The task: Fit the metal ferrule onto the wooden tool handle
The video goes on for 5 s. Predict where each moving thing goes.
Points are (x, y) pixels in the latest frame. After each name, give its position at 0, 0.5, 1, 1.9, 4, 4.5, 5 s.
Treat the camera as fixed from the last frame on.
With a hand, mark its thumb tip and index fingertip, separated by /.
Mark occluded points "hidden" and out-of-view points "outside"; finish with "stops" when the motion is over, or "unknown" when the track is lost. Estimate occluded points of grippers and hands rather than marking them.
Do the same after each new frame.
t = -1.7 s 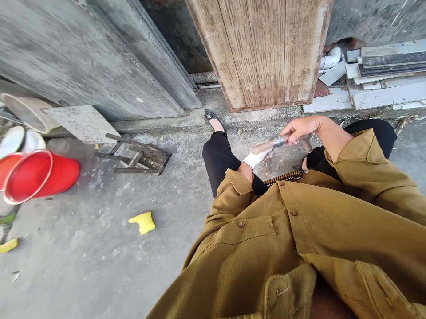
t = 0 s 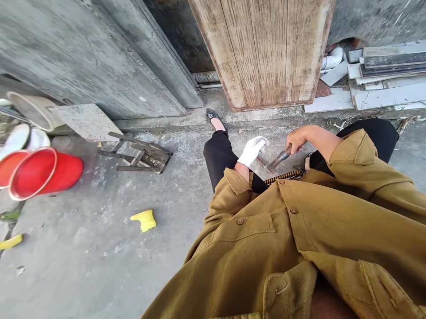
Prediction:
wire-wrapped wooden tool handle: (285, 154) (286, 109) (284, 154) (284, 155) (284, 151) (285, 111) (288, 151)
left hand: (267, 140)/(268, 145) (273, 143)/(272, 150) (269, 140)/(267, 144) (273, 145)/(271, 149) (274, 143)/(270, 147) (278, 143)/(275, 150) unknown
right hand: (293, 155)/(292, 155) (283, 117)/(285, 117) (293, 156)/(293, 155) (293, 156)/(293, 155) (292, 155)/(292, 153) (282, 118)/(286, 120) (296, 154)/(296, 152)

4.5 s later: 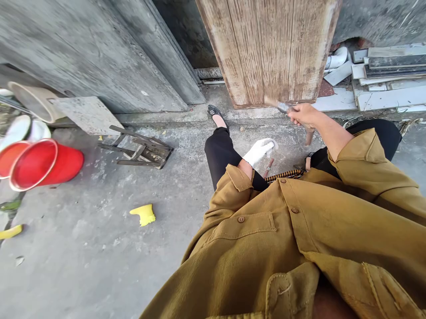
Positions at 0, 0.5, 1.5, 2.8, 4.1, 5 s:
wire-wrapped wooden tool handle: (288, 110) (289, 150) (287, 154) (283, 127) (289, 106) (289, 101)
right hand: (284, 117)/(288, 119) (297, 153)/(297, 151) (295, 157)/(296, 154) (284, 134)/(290, 131) (282, 112)/(290, 114) (284, 109)/(291, 111)

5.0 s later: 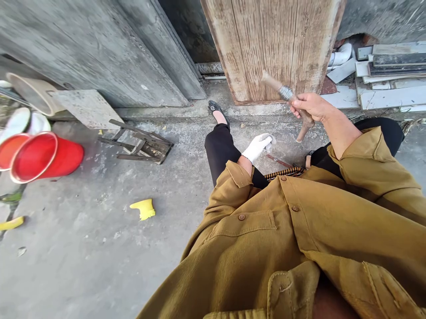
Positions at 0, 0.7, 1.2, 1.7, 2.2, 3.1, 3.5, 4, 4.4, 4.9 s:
wire-wrapped wooden tool handle: (291, 97) (289, 153) (290, 109) (290, 149) (288, 101) (279, 122) (292, 126) (281, 114) (288, 122) (284, 109)
right hand: (286, 105)/(292, 107) (299, 155)/(298, 154) (290, 117)/(292, 119) (297, 150)/(299, 148) (285, 110)/(287, 114) (279, 131)/(282, 130) (295, 130)/(298, 129) (281, 125)/(284, 124) (292, 126)/(294, 124) (283, 122)/(288, 121)

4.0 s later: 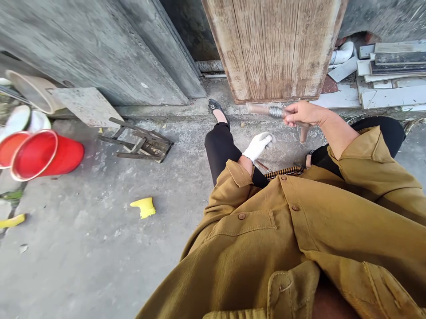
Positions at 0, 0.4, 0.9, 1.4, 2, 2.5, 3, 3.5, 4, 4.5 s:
wire-wrapped wooden tool handle: (282, 113) (288, 121) (285, 108) (293, 123) (288, 108) (287, 151) (293, 106) (286, 129) (275, 121) (281, 137)
small grey metal ferrule: (269, 143) (273, 148) (269, 144) (271, 145) (272, 146) (267, 142) (276, 151) (268, 148) (266, 155) (266, 143)
left hand: (277, 135)/(272, 140) (281, 141)/(277, 146) (275, 136)/(273, 142) (278, 139)/(276, 145) (280, 140)/(276, 146) (272, 137)/(270, 142) (282, 148)/(280, 152) (277, 144)/(273, 148) (275, 148)/(270, 154) (276, 136)/(272, 140)
right hand: (281, 124)/(285, 123) (292, 125)/(295, 123) (284, 121)/(289, 120) (296, 127)/(299, 126) (286, 118)/(291, 119) (297, 153)/(297, 151) (290, 115)/(293, 115) (289, 135)/(288, 133) (277, 128)/(278, 130) (287, 141)/(286, 140)

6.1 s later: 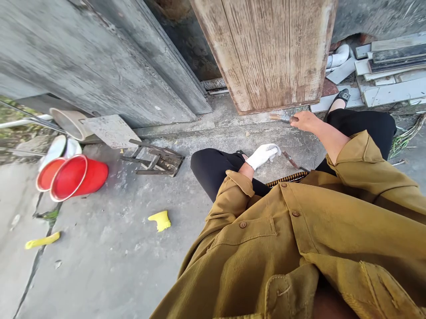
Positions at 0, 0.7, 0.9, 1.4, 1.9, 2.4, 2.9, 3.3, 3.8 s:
wire-wrapped wooden tool handle: (290, 119) (282, 134) (289, 114) (293, 154) (285, 119) (288, 141) (283, 132) (282, 121) (281, 123)
left hand: (284, 145)/(283, 151) (276, 143)/(275, 148) (281, 145)/(280, 152) (278, 141)/(275, 148) (282, 146)/(280, 152) (280, 150)/(279, 151) (273, 141)/(273, 141) (278, 141)/(277, 144) (276, 141)/(273, 143)
right hand: (291, 125)/(294, 124) (283, 142)/(287, 139) (288, 121)/(291, 123) (300, 158)/(300, 155) (283, 127)/(286, 126) (293, 144)/(293, 143) (287, 139)/(285, 138) (283, 129)/(284, 129) (283, 130)/(284, 129)

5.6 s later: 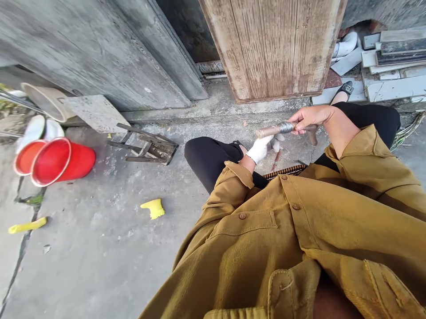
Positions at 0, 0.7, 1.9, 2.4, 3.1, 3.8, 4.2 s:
wire-wrapped wooden tool handle: (290, 128) (277, 122) (289, 128) (277, 50) (278, 89) (282, 123) (294, 71)
small grey metal ferrule: (276, 144) hidden (272, 134) (263, 110) (262, 107) (261, 104) (267, 109)
right hand: (288, 133)/(295, 134) (283, 129)/(284, 131) (294, 132)/(293, 131) (274, 68)/(278, 73) (280, 98)/(281, 99) (289, 123)/(287, 124) (289, 77)/(295, 82)

